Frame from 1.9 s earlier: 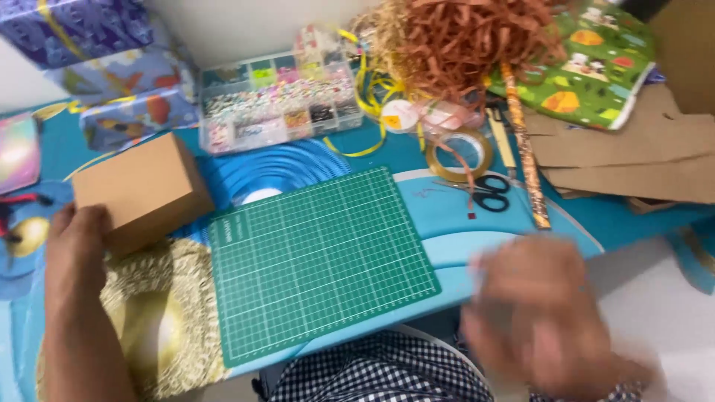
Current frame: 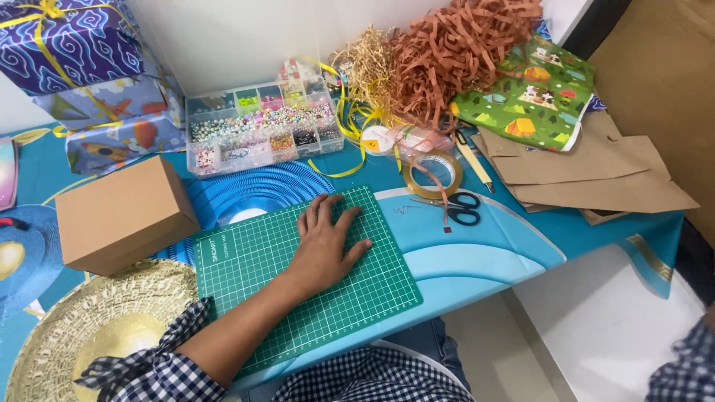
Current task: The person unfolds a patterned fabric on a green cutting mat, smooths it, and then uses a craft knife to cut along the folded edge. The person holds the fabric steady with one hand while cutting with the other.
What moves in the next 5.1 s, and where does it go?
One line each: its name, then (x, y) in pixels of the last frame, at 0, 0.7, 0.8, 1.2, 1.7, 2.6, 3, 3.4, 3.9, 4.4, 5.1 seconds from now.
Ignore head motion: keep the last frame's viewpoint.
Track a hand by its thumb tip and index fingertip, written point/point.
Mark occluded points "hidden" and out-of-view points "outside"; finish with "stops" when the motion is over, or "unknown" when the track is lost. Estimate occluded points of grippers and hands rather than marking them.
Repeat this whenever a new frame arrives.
orange-brown patterned wrapping sheet: hidden (306, 214) (309, 223) (294, 217) (276, 215) (289, 215) (375, 209) (365, 239) (344, 275) (332, 280) (342, 290)
black-handled scissors: (451, 205) (451, 205) (451, 205) (454, 210) (490, 229) (500, 217) stops
left hand: (368, 241)/(359, 211) (327, 266)/(337, 239) (326, 265)/(333, 249) (288, 245)/(315, 230) (274, 243)/(305, 225) (283, 254)/(314, 222) (329, 272)/(339, 274) (322, 269)/(331, 271) (297, 247)/(305, 246) (294, 252)/(308, 230) (338, 347)/(322, 246)
right hand: (671, 100)/(677, 88) (361, 314)/(336, 308) (351, 319)/(324, 312) (464, 213)/(472, 195) (507, 236)/(507, 223) (482, 218)/(497, 207) (330, 273)/(370, 201) (353, 262)/(421, 205) (359, 302)/(365, 279) (377, 315)/(379, 301) (386, 313)/(409, 310)

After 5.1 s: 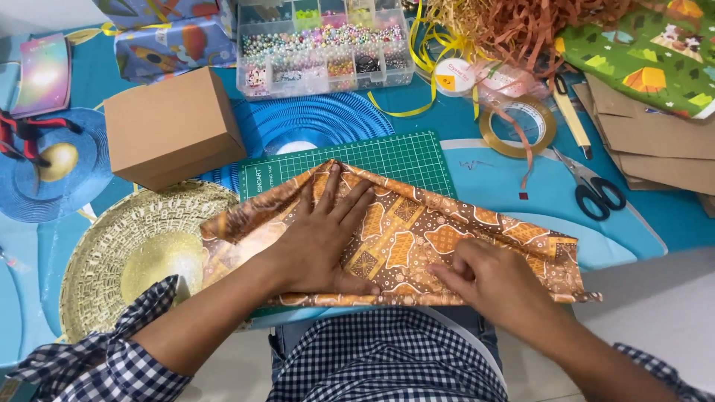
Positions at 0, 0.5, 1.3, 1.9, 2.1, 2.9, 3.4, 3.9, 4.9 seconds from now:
orange-brown patterned wrapping sheet: (393, 240) (389, 224) (374, 225) (369, 184) (363, 184) (354, 215) (369, 208) (354, 219) (376, 209)
brown cardboard box: (173, 127) (173, 127) (144, 94) (148, 99) stops
left hand: (380, 298)/(375, 189) (365, 293)/(359, 162) (241, 160)/(189, 122) (280, 254)/(269, 163) (296, 288)/(292, 177) (346, 315)/(360, 290) (334, 301)/(370, 286) (348, 302)/(347, 290) (265, 166)/(260, 148)
right hand: (434, 273)/(461, 273) (419, 258)/(429, 167) (393, 281)/(393, 178) (399, 221)/(419, 139) (379, 229)/(414, 139) (370, 222)/(415, 134) (404, 167)/(458, 96) (408, 144)/(407, 126) (432, 183)/(500, 134)

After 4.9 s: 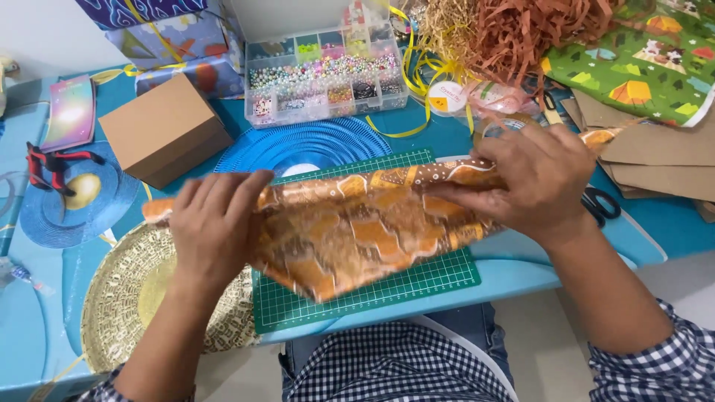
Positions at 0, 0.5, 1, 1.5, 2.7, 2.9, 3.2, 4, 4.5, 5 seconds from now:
orange-brown patterned wrapping sheet: (369, 223) (386, 241) (363, 257) (373, 257) (365, 252) (364, 250) (357, 260) (348, 234) (360, 232) (361, 226)
left hand: (266, 187)/(261, 172) (272, 280)/(269, 275) (205, 278)/(192, 282) (287, 241)/(289, 216) (301, 222)/(347, 167) (304, 254)/(352, 186) (276, 269)/(330, 199) (352, 211)/(312, 157) (386, 267)/(324, 174) (378, 263)/(326, 159)
right hand: (420, 198)/(478, 151) (464, 252)/(469, 245) (487, 276)/(496, 271) (446, 216)/(476, 233) (391, 223)/(375, 190) (380, 210)/(381, 177) (401, 227)/(382, 196) (381, 264)/(372, 208) (394, 271)/(367, 205) (476, 293)/(438, 220)

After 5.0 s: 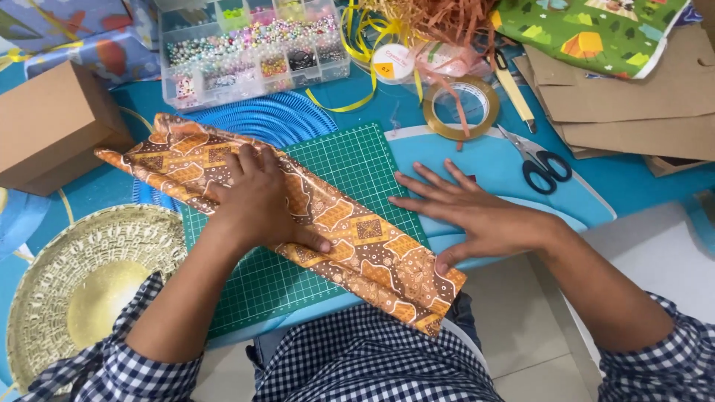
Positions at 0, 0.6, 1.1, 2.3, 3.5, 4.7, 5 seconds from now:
orange-brown patterned wrapping sheet: (307, 214) (308, 214) (296, 218) (326, 208) (323, 289) (307, 228) (299, 228)
left hand: (331, 251)/(264, 143) (350, 225)/(264, 144) (344, 239)/(270, 151) (243, 178)/(231, 171) (241, 281)/(231, 266) (256, 215)/(257, 203) (258, 215)/(251, 200)
right hand: (431, 273)/(388, 200) (423, 268)/(386, 222) (511, 102)/(525, 82) (393, 221)/(389, 191) (409, 310)/(404, 270) (380, 198)/(370, 187) (379, 208)/(364, 195)

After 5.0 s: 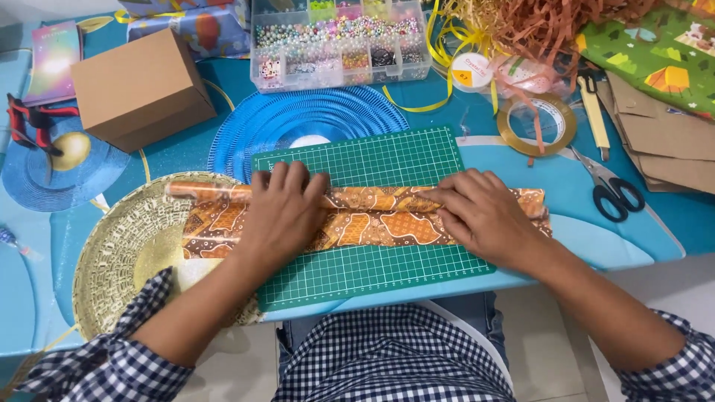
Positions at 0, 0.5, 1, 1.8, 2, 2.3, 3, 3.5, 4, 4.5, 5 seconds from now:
orange-brown patterned wrapping sheet: (360, 219) (356, 217) (354, 220) (348, 220) (347, 226) (354, 223) (364, 207) (367, 208) (361, 209) (359, 213) (371, 213)
left hand: (321, 201)/(318, 185) (309, 206)/(312, 203) (335, 252)/(338, 226) (379, 255)/(360, 246) (361, 240)/(358, 221) (373, 258)/(372, 229) (371, 286)/(390, 268) (366, 295)/(307, 181) (364, 299)/(301, 174) (281, 287)/(225, 175) (265, 278)/(223, 180)
right hand: (443, 212)/(428, 196) (422, 237)/(416, 220) (422, 251)/(431, 240) (377, 197)/(386, 189) (378, 191)/(388, 181) (382, 184)/(386, 181) (391, 146)/(398, 144) (379, 163)/(376, 156) (366, 276)/(385, 201) (455, 283)/(464, 221) (468, 290)/(428, 267)

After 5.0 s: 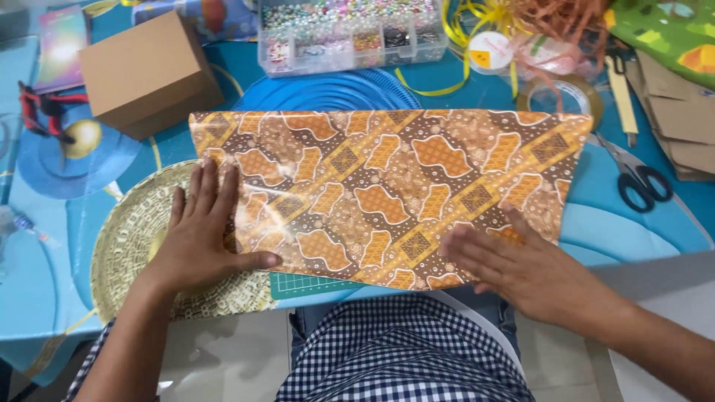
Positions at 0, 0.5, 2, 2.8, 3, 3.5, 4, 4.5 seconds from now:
orange-brown patterned wrapping sheet: (385, 195) (375, 197) (358, 201) (359, 213) (358, 208) (369, 187) (332, 200) (323, 193)
left hand: (278, 261)/(235, 162) (223, 267)/(213, 189) (212, 199)/(241, 166) (320, 179)/(299, 137) (347, 175)/(325, 126) (421, 183)/(356, 154) (448, 228)/(352, 166) (446, 225)/(349, 152)
right hand: (485, 276)/(445, 251) (473, 289)/(428, 271) (417, 168)/(398, 138) (379, 173)/(375, 149) (436, 217)/(410, 180) (495, 213)/(489, 200) (538, 198)/(533, 195) (670, 122)/(661, 111)

